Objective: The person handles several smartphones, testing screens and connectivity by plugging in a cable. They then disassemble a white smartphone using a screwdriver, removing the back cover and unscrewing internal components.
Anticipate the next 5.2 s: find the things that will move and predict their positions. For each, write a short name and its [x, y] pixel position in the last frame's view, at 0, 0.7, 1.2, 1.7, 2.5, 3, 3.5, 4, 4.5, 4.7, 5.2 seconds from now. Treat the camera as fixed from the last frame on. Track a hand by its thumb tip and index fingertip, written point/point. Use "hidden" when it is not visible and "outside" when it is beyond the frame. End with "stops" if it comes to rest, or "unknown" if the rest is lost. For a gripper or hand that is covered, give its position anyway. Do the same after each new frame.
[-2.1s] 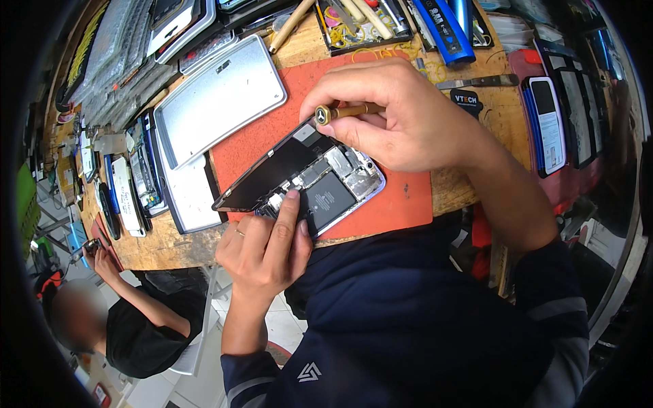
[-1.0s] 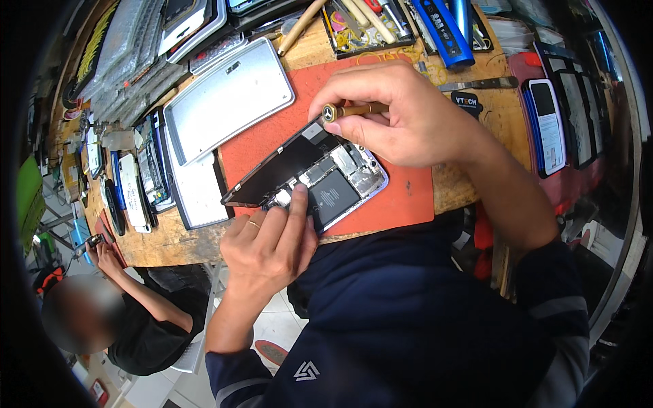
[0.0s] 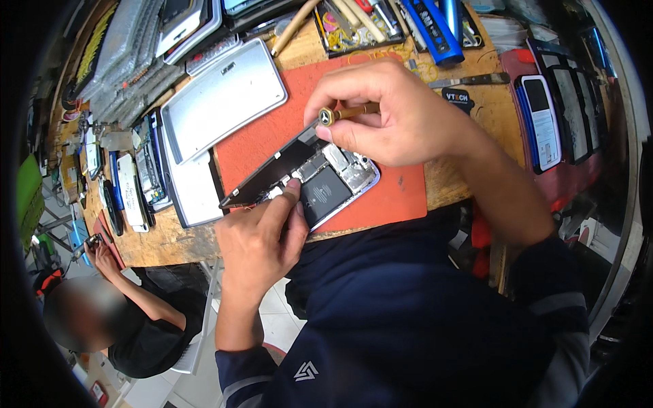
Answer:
opened purple smartphone: [314, 176] [308, 171] [327, 168] [318, 183] [325, 188] [322, 187] [329, 189] [329, 191] [330, 190] [328, 195] [325, 200]
brass precision screwdriver: [351, 112] [345, 121] [366, 93] outside [313, 27] [304, 30] [290, 41] [291, 37] [293, 48] [290, 54] [319, 44]
left hand: [291, 207]/[294, 190] [341, 190]/[343, 157] [299, 189]/[292, 163] [289, 210]/[279, 192] [305, 235]/[302, 217] [306, 229]/[301, 213] [308, 236]/[309, 222] [307, 238]/[310, 228] [306, 239]/[307, 229] [308, 243]/[308, 236] [304, 243]/[299, 245]
right hand: [327, 131]/[305, 123] [334, 133]/[313, 131] [343, 110]/[321, 99] [304, 10]/outside [304, 36]/[311, 9] [304, 34]/[302, 6] [290, 44]/[281, 29] [299, 35]/[289, 21] [302, 47]/[287, 34] [304, 53]/[286, 43] [311, 26]/[317, 24]

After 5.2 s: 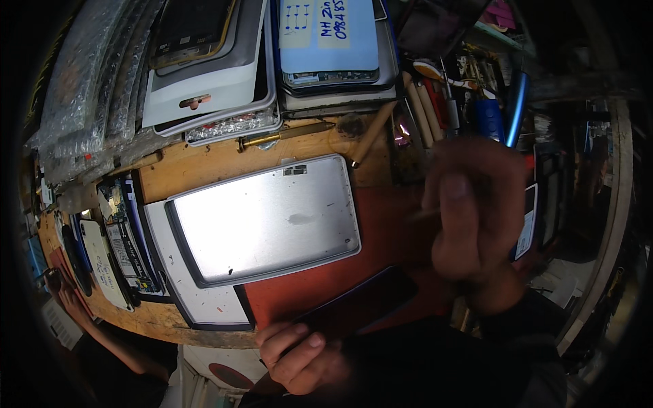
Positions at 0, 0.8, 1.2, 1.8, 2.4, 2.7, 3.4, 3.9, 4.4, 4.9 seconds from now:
opened purple smartphone: [355, 307] [359, 303] [362, 299] [353, 305] [350, 313] [348, 313] [351, 312] [353, 306] [352, 303] [336, 301]
silver metal tray: [265, 219] [329, 237] [306, 227] stops
small metal bracket plate: [295, 169] [371, 175] [301, 190] [301, 190] [323, 197] [323, 202] [325, 211] [324, 211] [325, 214] [349, 308]
left hand: [343, 348]/[334, 348] [337, 331]/[339, 322] [338, 331]/[337, 320] [300, 324]/[271, 324] [303, 324]/[291, 322] [298, 323]/[288, 319] [292, 328]/[277, 324] [292, 324]/[281, 320] [290, 323]/[277, 317] [288, 307]/[278, 295]
right hand: [422, 179]/[423, 172] [443, 183]/[453, 185] [418, 160]/[426, 169] [361, 187]/[356, 174] [345, 190]/[346, 178] [346, 186]/[343, 177] [353, 185]/[337, 176] [339, 191]/[324, 180] [342, 198]/[328, 188] [375, 303]/[363, 302]

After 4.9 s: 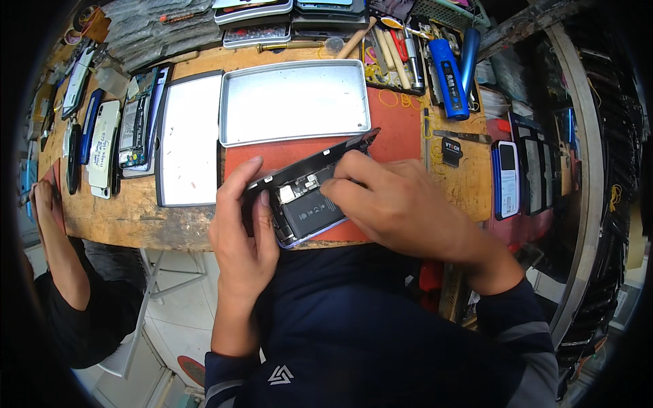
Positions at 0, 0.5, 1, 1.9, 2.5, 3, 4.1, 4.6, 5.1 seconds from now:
opened purple smartphone: [309, 191] [302, 195] [299, 197] [320, 188] [323, 187] [316, 191] [317, 191] [317, 187] [308, 179]
brass precision screwdriver: hidden hidden hidden [490, 125] [307, 53] [347, 153] [343, 176] [336, 172] [327, 168]
small metal bracket plate: [319, 185] [308, 180] [308, 180] [304, 188] [306, 188] [305, 187] [305, 189] [307, 188] [311, 184]
left hand: [260, 196]/[254, 163] [268, 196]/[253, 162] [272, 196]/[258, 162] [269, 201]/[268, 175] [288, 206]/[289, 193] [293, 199]/[288, 189] [294, 199]/[288, 192] [301, 210]/[292, 191] [299, 202]/[298, 191]
right hand: [349, 202]/[335, 190] [333, 204]/[319, 188] [335, 206]/[332, 195] [526, 79]/[461, 70] [300, 48]/[297, 33] [350, 145]/[343, 116] [346, 173]/[341, 143] [348, 167]/[333, 147] [332, 174]/[314, 158]

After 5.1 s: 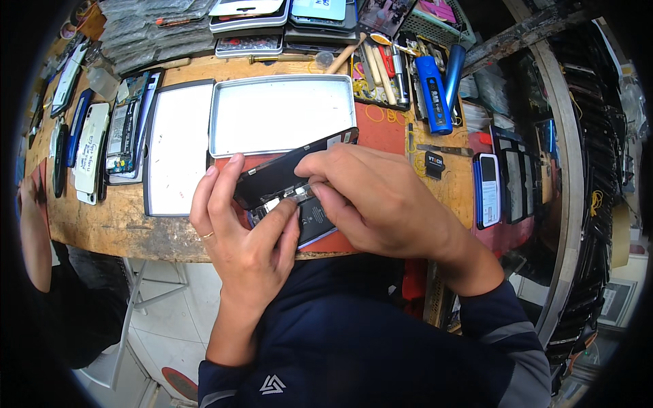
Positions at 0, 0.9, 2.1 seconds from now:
opened purple smartphone: [296, 191] [276, 182] [310, 194]
brass precision screwdriver: [317, 181] hidden [347, 76]
right hand: [322, 187]/[305, 171] [315, 208]/[290, 182] [354, 68]/[349, 50]

